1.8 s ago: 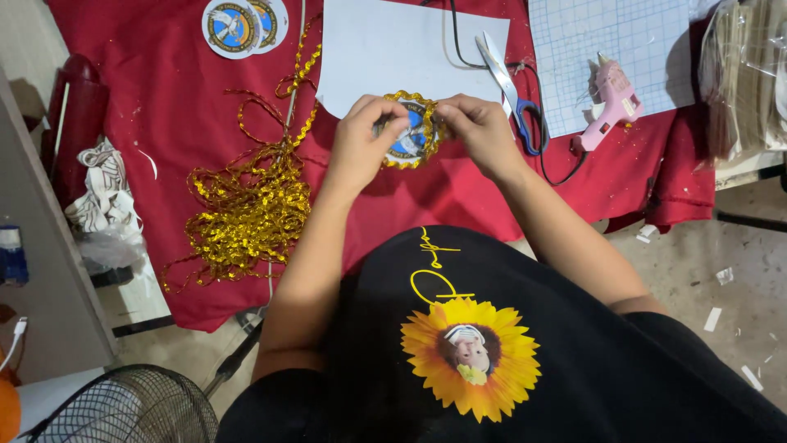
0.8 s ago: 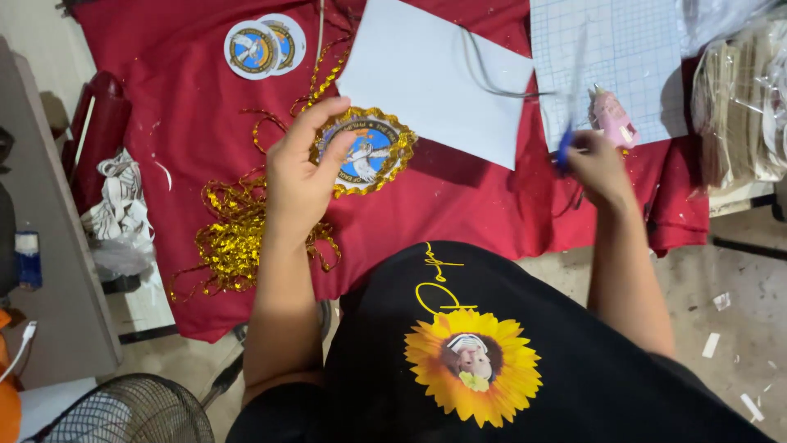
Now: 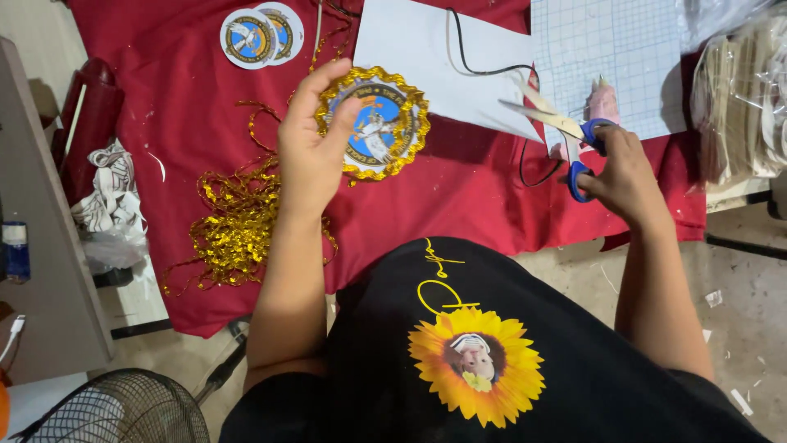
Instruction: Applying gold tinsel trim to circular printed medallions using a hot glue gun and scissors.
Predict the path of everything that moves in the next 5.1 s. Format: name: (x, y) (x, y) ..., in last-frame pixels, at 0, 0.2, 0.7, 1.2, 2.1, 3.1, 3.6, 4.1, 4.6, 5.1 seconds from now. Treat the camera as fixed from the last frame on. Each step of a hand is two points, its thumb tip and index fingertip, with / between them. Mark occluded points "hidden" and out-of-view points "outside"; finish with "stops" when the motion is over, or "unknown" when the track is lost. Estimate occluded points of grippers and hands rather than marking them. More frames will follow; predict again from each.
gold-trimmed round printed medallion: (375, 124) (395, 124) (394, 122) (398, 123) (403, 124) (398, 123) (397, 123) (397, 121) (423, 127) (415, 126)
blue-handled scissors: (569, 132) (564, 117) (563, 106) (547, 99) (545, 97) (532, 91) (526, 91) (557, 103) (492, 102) (540, 119)
left hand: (356, 101)/(344, 64) (381, 104)/(371, 62) (377, 97)/(366, 50) (385, 100)/(374, 54) (375, 98)/(375, 56) (368, 83)/(374, 53) (368, 84)/(374, 48) (367, 85)/(364, 61) (434, 129)/(422, 119) (412, 115)/(405, 112)
right hand: (581, 178)/(595, 135) (568, 170)/(596, 117) (590, 155)/(606, 97) (585, 141)/(596, 94) (584, 135)/(604, 97) (586, 134)/(585, 80) (579, 130)/(586, 87) (517, 153)/(530, 117) (453, 141)/(467, 119) (584, 168)/(581, 113)

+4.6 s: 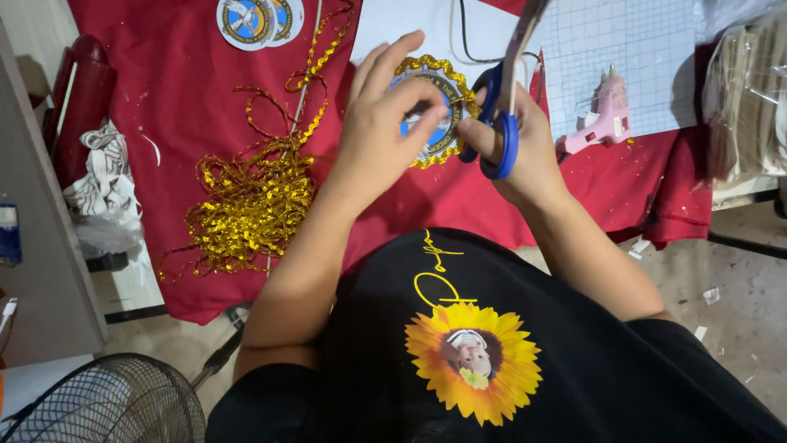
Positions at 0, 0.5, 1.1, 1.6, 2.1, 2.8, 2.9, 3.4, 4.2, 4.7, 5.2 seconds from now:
gold-trimmed round printed medallion: hidden (400, 106) (399, 111) (398, 107) (398, 103) (393, 100) (398, 101) (411, 101) hidden (438, 107) (443, 116)
blue-handled scissors: (507, 86) (556, 105) (533, 93) (520, 92) (514, 91) (523, 84) (552, 72) (504, 126) (496, 133) stops
left hand: (442, 114)/(430, 103) (419, 98)/(412, 94) (427, 104)/(417, 98) (425, 105)/(418, 100) (423, 104)/(416, 99) (420, 102)/(413, 98) (410, 99)/(404, 95) (395, 95)/(396, 93) (426, 118)/(422, 115) (371, 94)/(377, 95) (390, 111)/(397, 98)
right hand: (462, 127)/(477, 103) (600, 159)/(601, 100) (568, 144)/(581, 92) (569, 139)/(572, 89) (552, 139)/(559, 82) (565, 126)/(565, 75) (561, 126)/(581, 81) (516, 157)/(527, 116) (478, 111)/(475, 116) (480, 108)/(475, 116) (460, 148)/(463, 149)

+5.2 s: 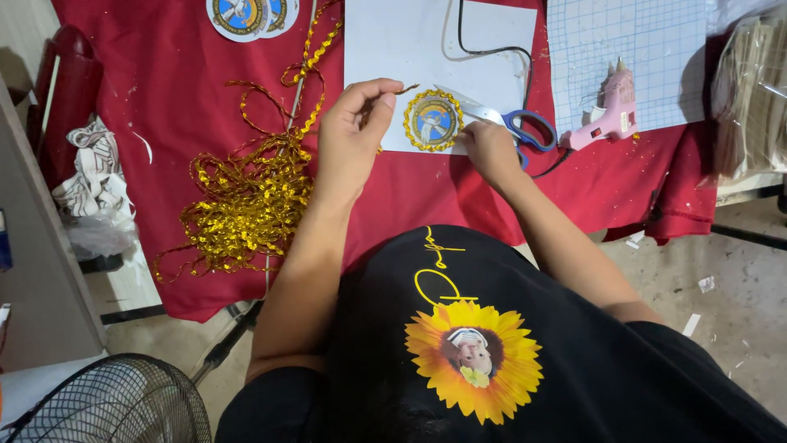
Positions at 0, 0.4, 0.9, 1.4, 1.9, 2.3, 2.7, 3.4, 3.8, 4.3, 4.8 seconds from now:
blue-handled scissors: (502, 122) (502, 122) (502, 122) (502, 122) (502, 120) (498, 121) (524, 144) (473, 143) (474, 142) (491, 140) (509, 148)
left hand: (392, 100)/(399, 86) (409, 103)/(415, 96) (436, 119)/(446, 115) (442, 118)/(453, 117) (443, 107)/(444, 104) (444, 107)/(447, 99) (453, 93)/(458, 89) (461, 93)/(461, 95) (463, 91)/(462, 95) (486, 89)/(484, 89) (511, 93)/(503, 97)
right hand: (461, 135)/(465, 136) (489, 99)/(490, 125) (465, 110)/(463, 103) (479, 99)/(471, 103) (517, 116)/(531, 125) (510, 153)/(527, 123) (497, 194)/(503, 162) (477, 218)/(455, 178) (478, 214)/(462, 182) (487, 206)/(476, 180) (508, 216)/(485, 174)

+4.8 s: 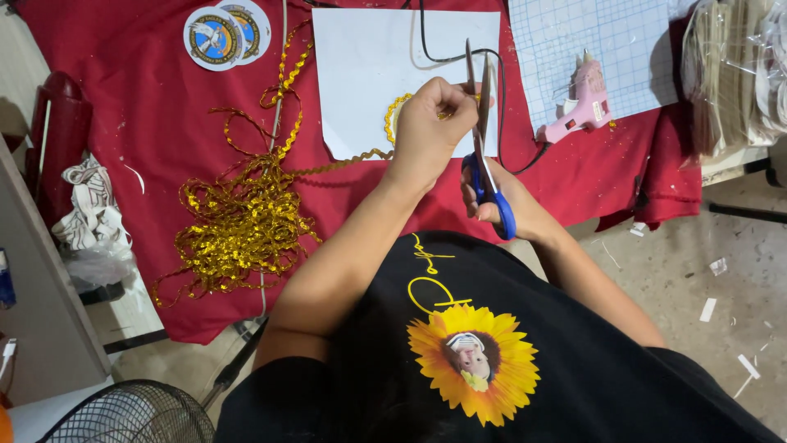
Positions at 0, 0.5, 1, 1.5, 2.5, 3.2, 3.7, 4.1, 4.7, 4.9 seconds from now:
gold-trimmed round printed medallion: (400, 119) (400, 119) (400, 119) (400, 119) (400, 119) (400, 119) (400, 119) (400, 119) (440, 98) (441, 105)
blue-handled scissors: (481, 154) (480, 150) (479, 149) (480, 156) (594, 93) (590, 100) (576, 94) (503, 119) stops
left hand: (475, 102)/(468, 107) (474, 107)/(463, 109) (474, 101)/(462, 103) (475, 101)/(464, 105) (510, 130)/(516, 117) (506, 131)/(509, 133) (464, 125)/(470, 126) (297, 96)/(296, 89) (427, 123)/(421, 77) (425, 116)/(413, 96)
right hand: (484, 218)/(464, 181) (482, 207)/(460, 181) (470, 205)/(469, 188) (482, 218)/(464, 190) (540, 115)/(560, 101) (534, 136)/(548, 116) (533, 124)/(546, 111) (503, 154)/(521, 134) (514, 155)/(519, 137) (501, 162)/(520, 134)

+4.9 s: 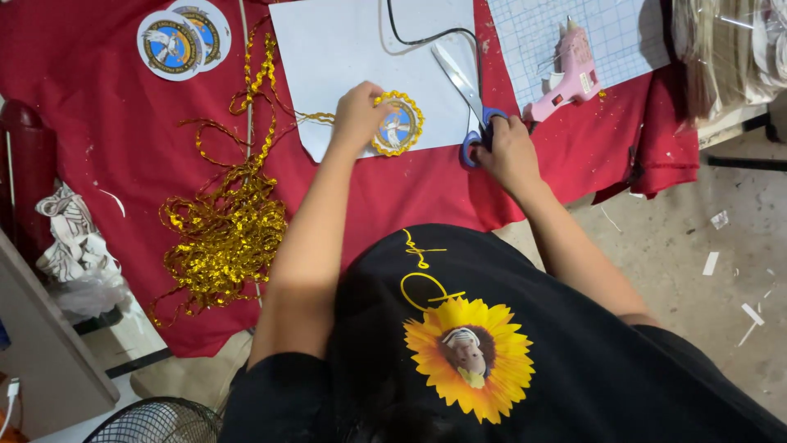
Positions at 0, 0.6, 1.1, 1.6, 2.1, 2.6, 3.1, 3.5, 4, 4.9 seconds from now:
gold-trimmed round printed medallion: (393, 123) (422, 157) (392, 238) hidden (365, 283) (366, 265) (363, 264) (355, 261) (381, 237) (368, 234)
blue-handled scissors: (475, 111) (499, 88) (512, 79) (468, 161) (460, 164) (460, 157) (461, 162) (466, 148) (547, 91) (543, 85)
left hand: (392, 110)/(377, 90) (399, 161)/(405, 160) (385, 133)/(373, 102) (363, 146)/(338, 111) (373, 152)/(348, 122) (373, 148)/(348, 120) (372, 149)/(350, 120) (371, 149)/(349, 120) (393, 164)/(372, 145) (387, 164)/(366, 147)
right hand: (477, 151)/(494, 120) (468, 135)/(473, 117) (470, 122)/(481, 89) (462, 234)/(439, 169) (471, 261)/(433, 186) (470, 250)/(448, 189) (471, 251)/(446, 189) (447, 218)/(456, 188) (471, 142)/(498, 95) (482, 130)/(492, 98)

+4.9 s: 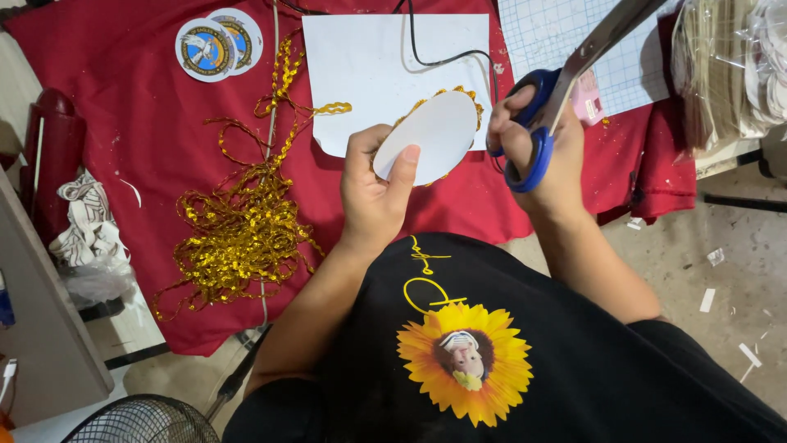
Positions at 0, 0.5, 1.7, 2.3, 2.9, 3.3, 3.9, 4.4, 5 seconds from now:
gold-trimmed round printed medallion: (427, 138) (452, 150) (421, 130) (427, 139) (442, 145) (433, 144) (424, 154) (442, 162) (450, 151)
blue-handled scissors: (562, 86) (565, 89) (492, 102) (464, 116) (441, 116) stops
left hand: (413, 154)/(395, 138) (445, 164)/(432, 157) (411, 140)/(392, 120) (417, 159)/(395, 140) (433, 166)/(415, 149) (428, 166)/(413, 150) (410, 177)/(384, 161) (438, 179)/(412, 178) (434, 171)/(442, 153)
right hand: (503, 130)/(513, 102) (489, 118)/(517, 96) (481, 111)/(499, 107) (484, 124)/(482, 123) (475, 110)/(479, 98) (489, 97)/(498, 93) (482, 116)/(484, 105) (479, 111)/(488, 105) (496, 113)/(502, 104)

